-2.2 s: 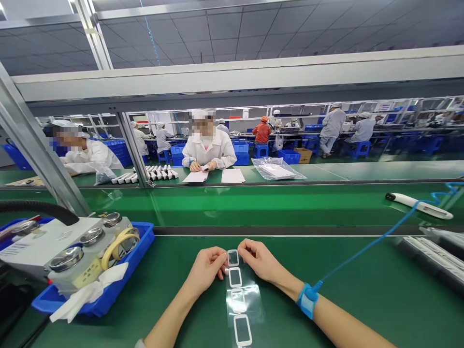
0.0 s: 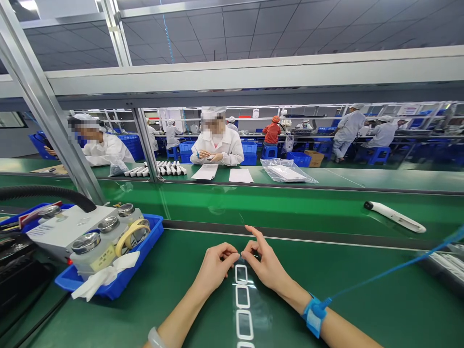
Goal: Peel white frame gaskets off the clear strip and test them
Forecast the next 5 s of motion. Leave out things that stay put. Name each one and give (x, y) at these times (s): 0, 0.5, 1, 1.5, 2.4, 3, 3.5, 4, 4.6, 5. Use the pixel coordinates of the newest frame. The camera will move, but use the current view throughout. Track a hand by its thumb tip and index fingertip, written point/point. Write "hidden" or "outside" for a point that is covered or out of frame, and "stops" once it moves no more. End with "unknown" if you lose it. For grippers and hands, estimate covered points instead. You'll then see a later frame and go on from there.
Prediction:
clear plastic strip of white gaskets: (250, 304) (254, 305) (247, 297) (233, 342) stops
white handheld thermometer: (394, 217) (394, 217) (394, 217) (358, 207) outside hidden hidden (210, 297) (217, 295) (218, 300)
white rectangular frame gasket: (243, 221) (240, 222) (260, 214) (379, 191) (188, 337) (214, 292) (228, 269) (235, 247) (227, 263) (227, 265)
white rectangular frame gasket: (241, 274) (243, 273) (235, 264) (237, 260) stops
white rectangular frame gasket: (243, 297) (245, 296) (236, 284) (236, 280) stops
left hand: (239, 252)/(238, 256) (238, 250)/(233, 265) (231, 243)/(230, 257) (231, 240)/(231, 237) (143, 302)/(160, 291) outside outside (215, 250)/(237, 269) (219, 258)/(239, 276) (226, 265)/(238, 275)
right hand: (245, 250)/(244, 225) (245, 248)/(242, 227) (259, 234)/(261, 220) (358, 212)/(373, 199) outside unknown

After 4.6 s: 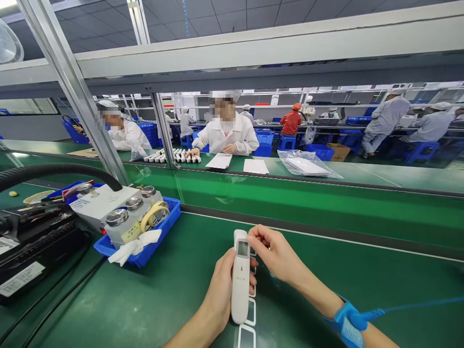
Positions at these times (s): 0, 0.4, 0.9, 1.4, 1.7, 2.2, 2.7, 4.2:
clear plastic strip of white gaskets: (252, 321) (252, 321) (252, 321) (252, 321) (252, 321) (252, 321) (252, 321) (276, 268)
white handheld thermometer: (241, 276) (240, 281) (238, 276) (241, 287) (244, 283) (271, 194) (288, 192) hidden
white rectangular frame gasket: (244, 248) (243, 251) (240, 247) (250, 258) (258, 264) hidden hidden hidden
white rectangular frame gasket: (251, 247) (251, 247) (251, 247) (251, 247) (251, 247) (251, 247) (251, 247) (257, 238)
white rectangular frame gasket: (249, 265) (249, 265) (249, 265) (249, 265) (249, 265) (249, 265) (249, 265) (260, 254)
left hand: (236, 243)/(254, 262) (242, 250)/(254, 261) (246, 252)/(251, 258) (252, 260)/(257, 273) (257, 272)/(263, 276) (229, 221)/(231, 223) (243, 236)/(243, 230) (255, 230)/(253, 234)
right hand: (248, 234)/(250, 245) (248, 237)/(250, 248) (254, 239)/(243, 241) (250, 239)/(246, 244) (267, 275)/(253, 256) (280, 202)/(281, 201) (281, 214)/(277, 212) (264, 227)/(265, 240)

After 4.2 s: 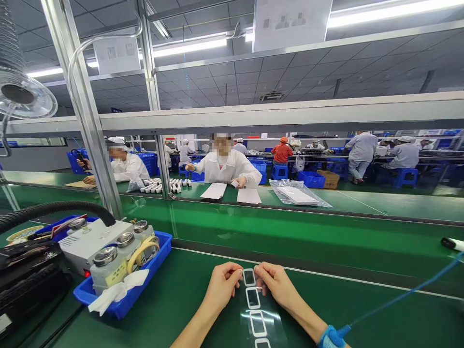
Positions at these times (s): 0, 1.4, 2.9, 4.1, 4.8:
clear plastic strip of white gaskets: (260, 311) (256, 303) stops

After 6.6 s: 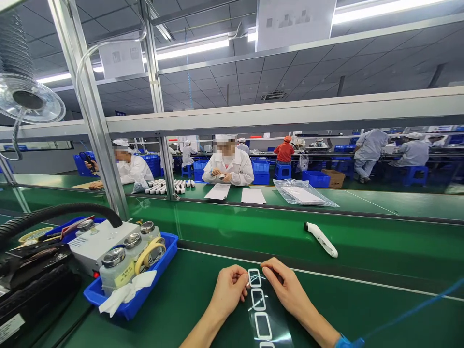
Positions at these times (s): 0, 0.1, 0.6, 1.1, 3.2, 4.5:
clear plastic strip of white gaskets: (265, 310) (268, 313) (265, 321) (263, 311) outside outside
white handheld thermometer: (321, 240) (321, 240) (321, 240) (296, 236) outside (225, 321)
white rectangular frame gasket: (254, 278) (256, 280) (256, 285) (311, 221) (260, 245) (236, 284)
white rectangular frame gasket: (258, 299) (260, 301) (257, 305) (256, 302) (259, 324) (259, 324)
left hand: (253, 271)/(250, 281) (252, 272)/(249, 283) (250, 275)/(251, 286) (245, 275)/(250, 270) (146, 278)/(173, 282) (231, 278)/(248, 297)
right hand: (263, 266)/(263, 277) (264, 267)/(262, 277) (262, 276)/(263, 287) (301, 240)/(311, 225) (268, 246)/(267, 245) (241, 268)/(245, 280)

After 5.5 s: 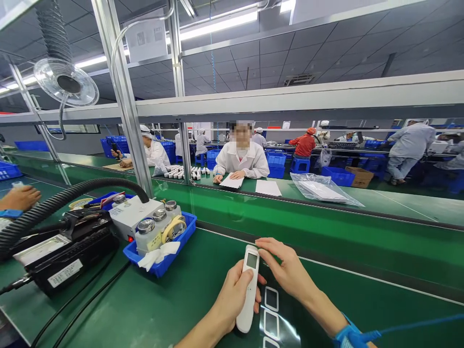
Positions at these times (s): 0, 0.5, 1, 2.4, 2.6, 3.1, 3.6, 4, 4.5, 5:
clear plastic strip of white gaskets: (278, 321) (278, 321) (278, 321) (284, 316) (270, 311) (271, 308) (265, 296) (271, 305) (276, 305) (274, 306)
white handheld thermometer: (248, 288) (257, 295) (263, 296) (256, 214) stops
white rectangular frame gasket: (252, 260) (259, 267) (263, 275) hidden hidden hidden hidden hidden hidden hidden
white rectangular frame gasket: (271, 299) (271, 299) (271, 299) (267, 282) (261, 276) (266, 278) (266, 276) (264, 273) (266, 272) (265, 266)
left hand: (256, 266)/(258, 272) (263, 273)/(266, 285) (260, 272)/(267, 281) (267, 261)/(265, 268) (263, 257)/(259, 267) (260, 257)/(256, 276) (259, 264)/(259, 270) (262, 259)/(258, 270) (267, 262)/(265, 270) (265, 259)/(262, 271)
right hand: (261, 248)/(252, 249) (258, 252)/(255, 255) (273, 284)/(264, 268) (274, 261)/(274, 275) (270, 266)/(269, 269) (272, 266)/(280, 284) (272, 266)/(280, 285) (272, 262)/(277, 278) (274, 260)/(281, 277) (272, 262)/(274, 274)

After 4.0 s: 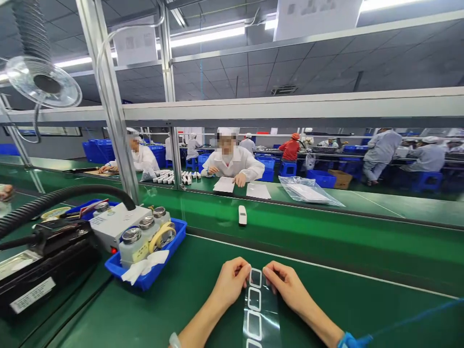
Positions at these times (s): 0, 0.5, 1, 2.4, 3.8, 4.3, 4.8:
clear plastic strip of white gaskets: (261, 309) (264, 309) (262, 311) (261, 315) (258, 315) (265, 306) (259, 291)
white rectangular frame gasket: (255, 277) (257, 276) (256, 270) (255, 269) (271, 237) (261, 241) (255, 243)
left hand: (252, 263)/(249, 275) (257, 266)/(256, 274) (255, 263)/(252, 275) (251, 267)/(252, 276) (250, 267)/(252, 275) (253, 274)/(255, 275) (252, 277)/(256, 280)
right hand: (262, 266)/(267, 281) (264, 264)/(271, 281) (262, 265)/(265, 278) (269, 273)/(270, 280) (273, 260)/(272, 245) (261, 266)/(262, 248) (259, 268)/(258, 249)

